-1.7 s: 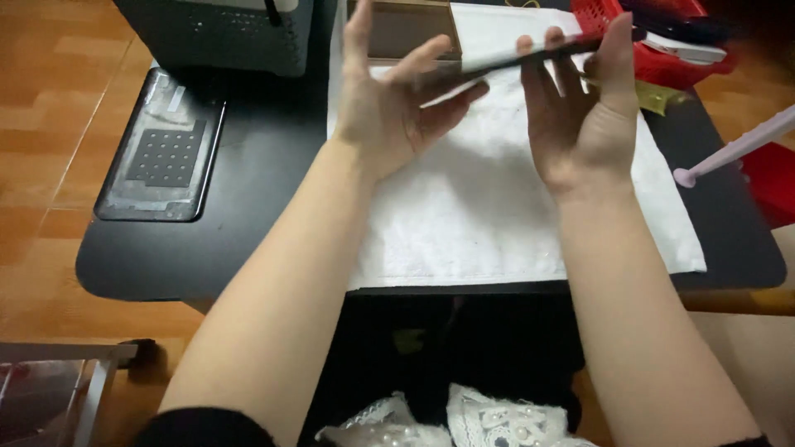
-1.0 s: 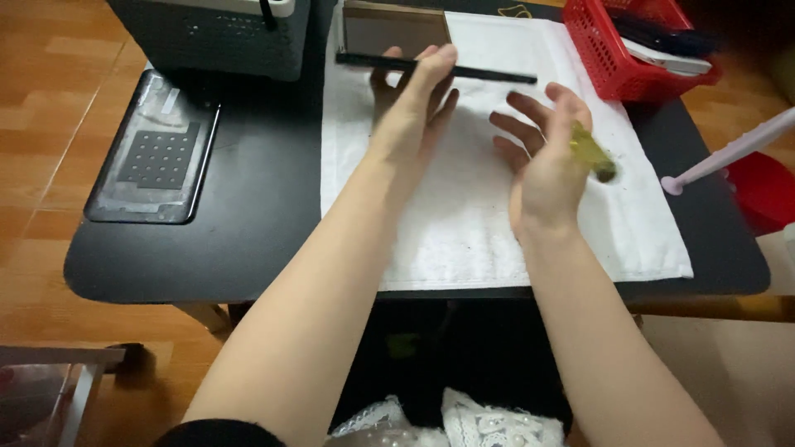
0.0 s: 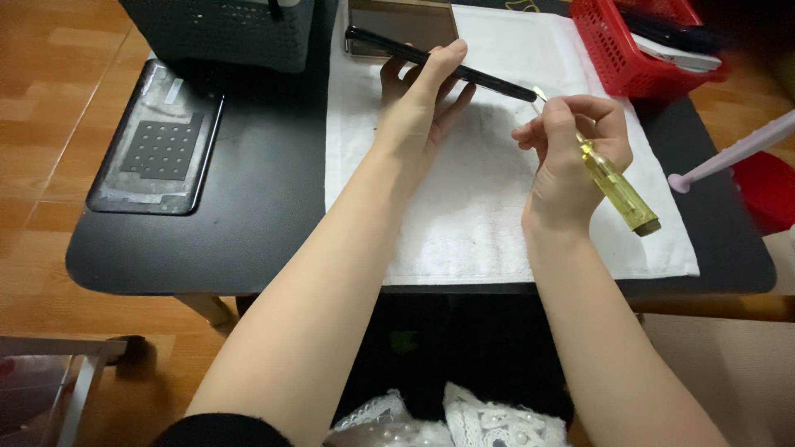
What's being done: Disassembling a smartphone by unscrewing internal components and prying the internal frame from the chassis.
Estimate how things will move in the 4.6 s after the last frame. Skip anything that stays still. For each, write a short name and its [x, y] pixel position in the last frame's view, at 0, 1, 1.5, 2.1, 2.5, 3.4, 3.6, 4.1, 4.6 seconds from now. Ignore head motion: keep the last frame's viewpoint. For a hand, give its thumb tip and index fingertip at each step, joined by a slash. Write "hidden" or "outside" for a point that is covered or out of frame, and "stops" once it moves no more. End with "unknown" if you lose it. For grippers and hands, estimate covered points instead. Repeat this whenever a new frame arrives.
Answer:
yellow screwdriver: [596, 166] [599, 160] [601, 169] [598, 170] [596, 163] [603, 161] [604, 158] [599, 157] [610, 153]
left hand: [461, 47]/[426, 46] [460, 48]/[425, 49] [459, 50]/[424, 51] [461, 48]/[424, 49] [459, 45]/[426, 48] [454, 51]/[413, 38] [457, 50]/[415, 35] [465, 58]/[417, 36] [428, 27]/[434, 38]
right hand: [552, 100]/[558, 107] [559, 100]/[553, 122] [565, 104]/[565, 112] [557, 115]/[553, 111] [553, 114]/[558, 117] [562, 107]/[563, 126] [561, 109]/[559, 124] [553, 120]/[556, 135] [577, 105]/[572, 116]

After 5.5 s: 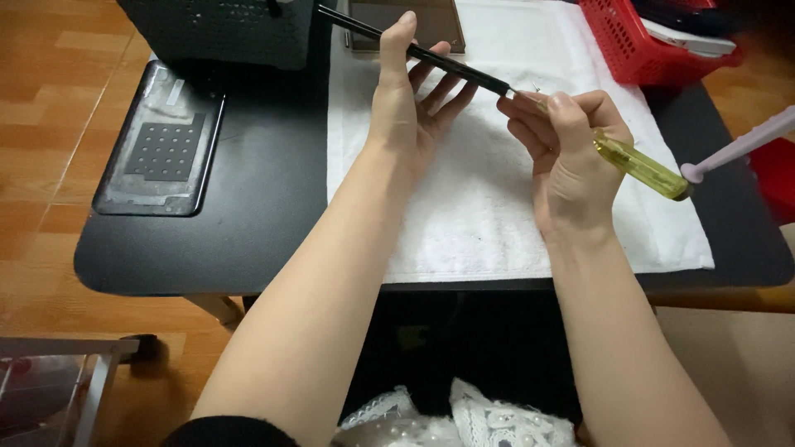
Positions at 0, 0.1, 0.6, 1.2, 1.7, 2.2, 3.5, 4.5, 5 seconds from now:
black smartphone: [415, 51] [416, 51] [416, 54] [415, 53] [414, 62] [418, 61] [415, 57] [437, 47] [440, 43]
yellow screwdriver: [599, 143] [601, 146] [614, 130] [631, 104] [589, 141] [581, 163] [583, 174] [592, 161] [596, 165]
left hand: [407, 21]/[421, 44] [409, 21]/[421, 46] [406, 22]/[422, 47] [408, 20]/[423, 48] [424, 11]/[446, 28] [402, 9]/[447, 59] [373, 15]/[467, 68] [464, 43]/[468, 57] [467, 41]/[470, 59]
right hand: [553, 93]/[557, 116] [550, 96]/[558, 116] [547, 85]/[557, 109] [542, 78]/[551, 97] [540, 86]/[542, 107] [531, 103]/[510, 97] [542, 133]/[537, 128] [562, 130]/[559, 128] [553, 121]/[554, 133]

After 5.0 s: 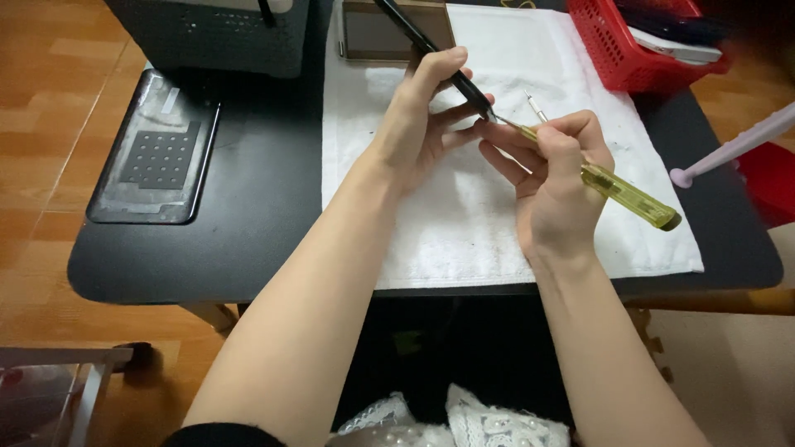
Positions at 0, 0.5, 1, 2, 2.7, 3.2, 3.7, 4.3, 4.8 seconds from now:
black smartphone: [432, 53] [435, 54] [447, 61] [439, 61] [441, 62] [445, 61] [447, 66] [436, 48] [438, 56]
yellow screwdriver: [585, 171] [586, 170] [599, 174] [580, 177] [603, 144] [616, 112] [614, 129] [580, 171] [565, 186]
left hand: [458, 52]/[462, 68] [457, 50]/[459, 58] [463, 60]/[472, 62] [452, 48]/[461, 56] [459, 54]/[465, 59] [463, 54]/[466, 55] [471, 59]/[469, 51] [456, 39]/[461, 41] [454, 38]/[465, 47]
right hand: [542, 128]/[544, 140] [540, 126]/[543, 138] [555, 143]/[554, 145] [542, 136]/[541, 144] [542, 114]/[544, 131] [533, 105]/[538, 119] [537, 113]/[540, 127] [531, 116]/[532, 132] [540, 130]/[536, 143]

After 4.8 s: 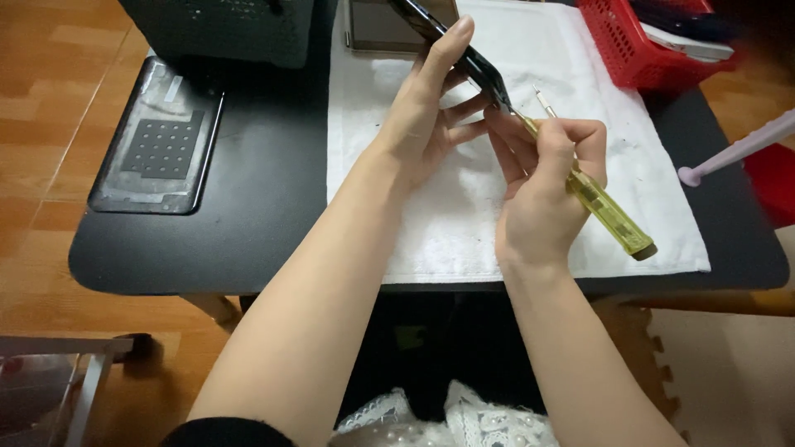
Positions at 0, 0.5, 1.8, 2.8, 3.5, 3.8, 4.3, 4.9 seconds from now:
black smartphone: [450, 45] [450, 48] [453, 47] [502, 51] [477, 70] [476, 72] stops
yellow screwdriver: [578, 181] [582, 182] [583, 168] [663, 151] [657, 111] [651, 115] [651, 112] [642, 132]
left hand: [469, 25]/[477, 36] [464, 26]/[474, 52] [430, 11]/[474, 53] [456, 53]/[481, 67] [464, 52]/[471, 53] [465, 54]/[475, 57] [465, 53]/[475, 58] [464, 54]/[468, 52]
right hand: [553, 123]/[548, 137] [553, 129]/[549, 138] [554, 121]/[550, 137] [573, 107]/[540, 99] [615, 89]/[567, 107] [617, 93]/[573, 108] [599, 88]/[574, 101] [598, 103]/[555, 121]

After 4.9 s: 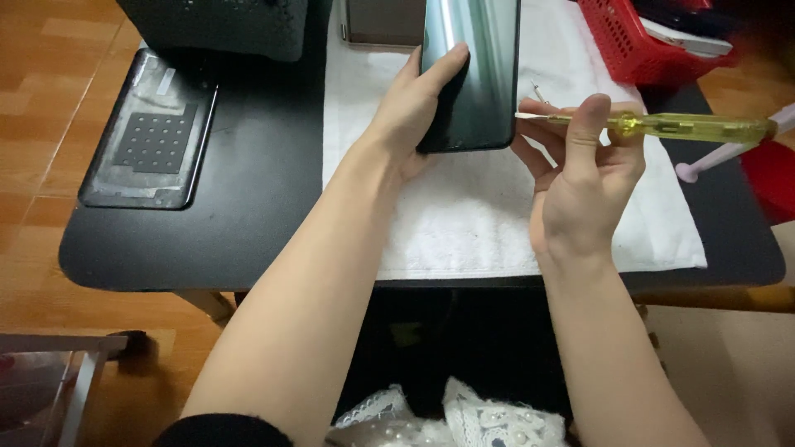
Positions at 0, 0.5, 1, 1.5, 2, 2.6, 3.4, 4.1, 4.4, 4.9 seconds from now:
black smartphone: [470, 66] [466, 61] [466, 60] [494, 67] [468, 77] [428, 67] [416, 59] [426, 64] stops
yellow screwdriver: [643, 124] [642, 103] [652, 88] [677, 108] [677, 126] [516, 136] [516, 150] stops
left hand: [463, 45]/[467, 44] [460, 41]/[463, 40] [462, 43]/[462, 44] [498, 51]/[472, 52] [438, 25]/[443, 58] [408, 23]/[425, 47] [394, 18]/[425, 27] [409, 25]/[438, 64] [408, 23]/[440, 65] [409, 25]/[432, 67]
right hand: [600, 95]/[556, 113] [605, 75]/[575, 81] [602, 63]/[568, 72] [635, 87]/[608, 91] [620, 96]/[600, 93] [529, 137]/[532, 157] [482, 89]/[469, 92] [442, 109]/[454, 140] [453, 94]/[451, 134] [460, 103]/[454, 134]

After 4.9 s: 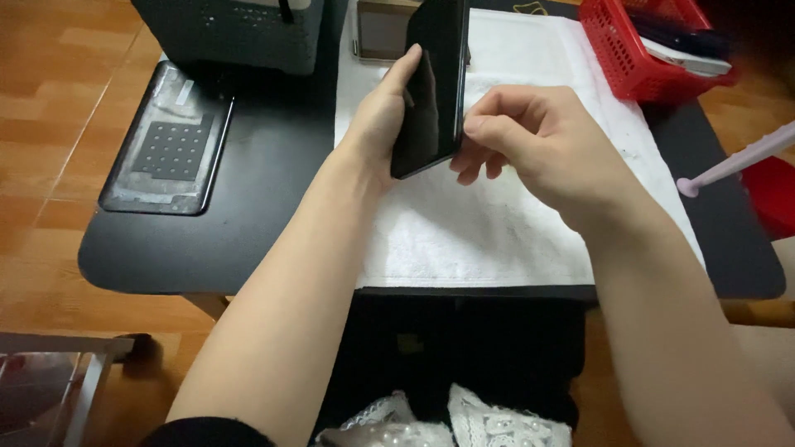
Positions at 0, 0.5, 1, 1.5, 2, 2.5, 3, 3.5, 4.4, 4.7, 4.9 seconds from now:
black smartphone: [431, 82] [436, 88] [450, 92] [460, 94] [430, 85] stops
small black SIM tray: hidden hidden hidden [510, 161] [531, 102] [486, 79] [488, 78] [493, 56] [471, 26] stops
left hand: [418, 47]/[439, 86] [422, 49]/[438, 65] [429, 50]/[432, 55] [437, 56]/[440, 73] [403, 50]/[418, 57] [401, 50]/[420, 63] stops
right hand: [467, 122]/[460, 151] [466, 134]/[463, 159] [495, 156]/[485, 178] [533, 162]/[524, 191] [561, 95]/[554, 116] [517, 25]/[511, 36] [490, 75]/[501, 72] [504, 50]/[508, 56] [465, 26]/[464, 18] [460, 23]/[469, 16] [452, 20]/[465, 17]

